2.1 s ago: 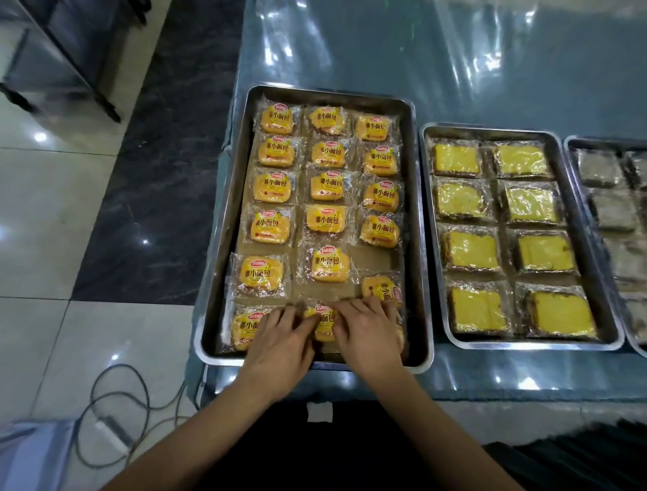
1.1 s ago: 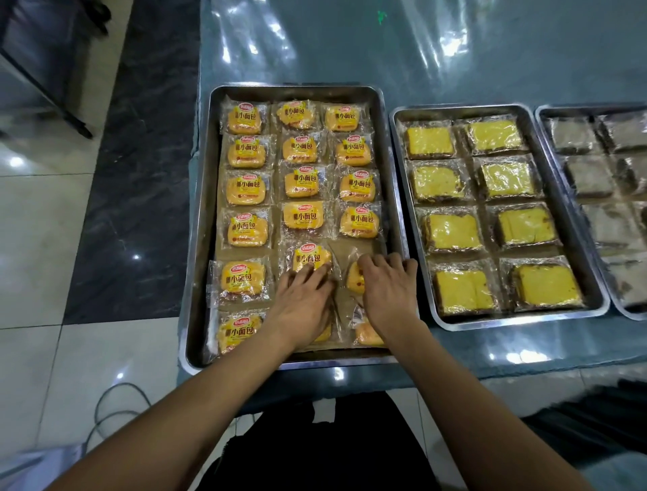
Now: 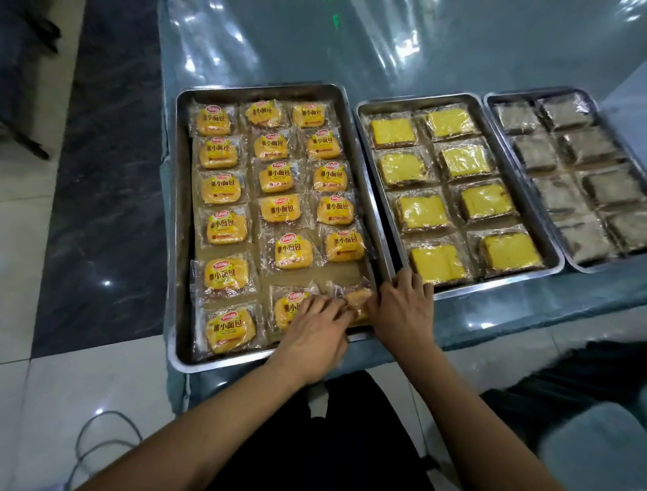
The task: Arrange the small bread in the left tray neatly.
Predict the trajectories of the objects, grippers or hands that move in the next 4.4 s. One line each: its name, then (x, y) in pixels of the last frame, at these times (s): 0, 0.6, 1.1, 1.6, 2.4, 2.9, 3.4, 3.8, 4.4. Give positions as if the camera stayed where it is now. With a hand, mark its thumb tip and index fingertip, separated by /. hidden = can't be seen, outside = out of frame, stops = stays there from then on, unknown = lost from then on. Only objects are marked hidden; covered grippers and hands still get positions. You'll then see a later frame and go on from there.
wrapped small yellow bread: (358, 302) (361, 292) (336, 313) (336, 307) (351, 301) (361, 308) stops
left hand: (345, 336)/(351, 310) (350, 315)/(352, 302) (317, 337)/(320, 306) (336, 340)/(325, 305) (350, 320)/(345, 294) (288, 244)/(287, 223) (229, 181)/(236, 157) (226, 142)/(225, 117) (232, 139)/(225, 115)
right hand: (376, 292)/(387, 298) (369, 295)/(363, 296) (360, 304)/(354, 297) (359, 307)/(349, 290) (365, 306)/(359, 288) (322, 233)/(318, 219) (276, 167)/(273, 155) (262, 131)/(261, 110) (260, 127)/(261, 111)

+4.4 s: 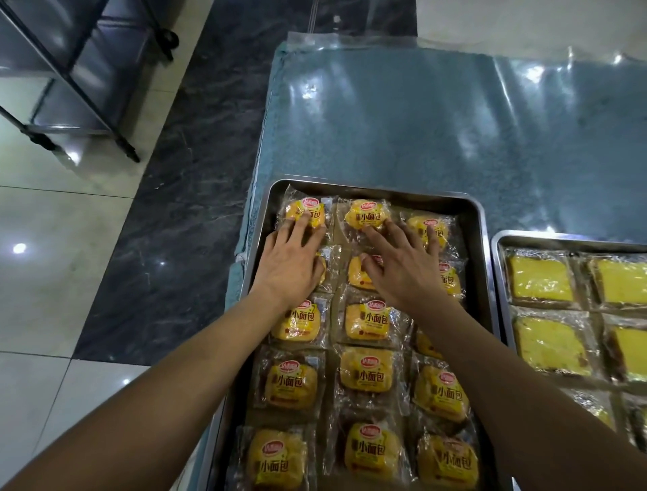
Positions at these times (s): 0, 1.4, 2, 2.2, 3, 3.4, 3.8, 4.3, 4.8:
left hand: (324, 256)/(322, 221) (324, 302)/(322, 264) (322, 317)/(323, 281) (320, 344)/(323, 306) (311, 363)/(310, 321) (310, 361)/(309, 318) (314, 419)/(315, 373) (307, 437)/(302, 387) (314, 424)/(305, 369)
right hand: (363, 252)/(368, 224) (360, 305)/(365, 273) (414, 308)/(428, 276) (414, 302)/(430, 270) (355, 363)/(360, 325) (359, 363)/(364, 324) (418, 376)/(437, 336) (389, 413)/(392, 367) (357, 439)/(359, 389)

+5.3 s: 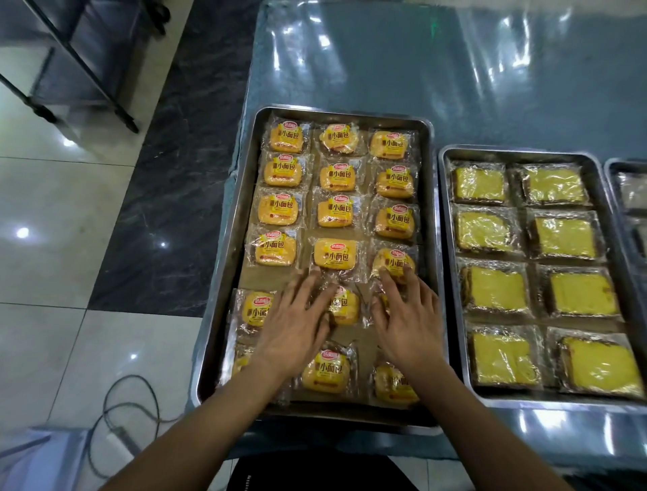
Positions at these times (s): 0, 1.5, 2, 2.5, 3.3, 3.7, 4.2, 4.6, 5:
left hand: (329, 314)/(334, 276) (317, 355)/(316, 311) (343, 368)/(345, 326) (280, 423)/(278, 387) (328, 424)/(335, 379) (334, 397)/(340, 361) (350, 352)/(353, 313) (351, 300)/(350, 270) (352, 208)/(349, 181)
right hand: (377, 298)/(389, 272) (366, 339)/(368, 303) (384, 345)/(384, 310) (327, 405)/(325, 375) (374, 402)/(386, 371) (373, 374)/(383, 344) (373, 337)/(380, 306) (368, 273)/(372, 247) (367, 178)/(362, 160)

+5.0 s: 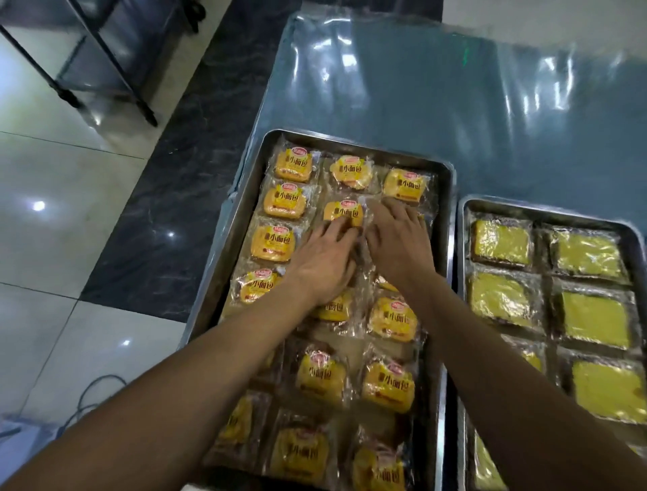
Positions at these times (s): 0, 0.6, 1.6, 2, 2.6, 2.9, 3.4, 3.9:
left hand: (352, 255)/(354, 224) (353, 235)/(353, 203) (303, 231)/(304, 200) (323, 304)/(336, 278) (340, 342)/(345, 305) (301, 356)/(310, 315) (241, 379)/(264, 339) (300, 467)/(320, 432)
right hand: (373, 224)/(372, 202) (366, 183)/(357, 159) (350, 233)/(352, 211) (385, 251)/(394, 230) (374, 345)/(380, 321) (368, 355)/(374, 329) (332, 397)/(321, 358) (349, 406)/(356, 373)

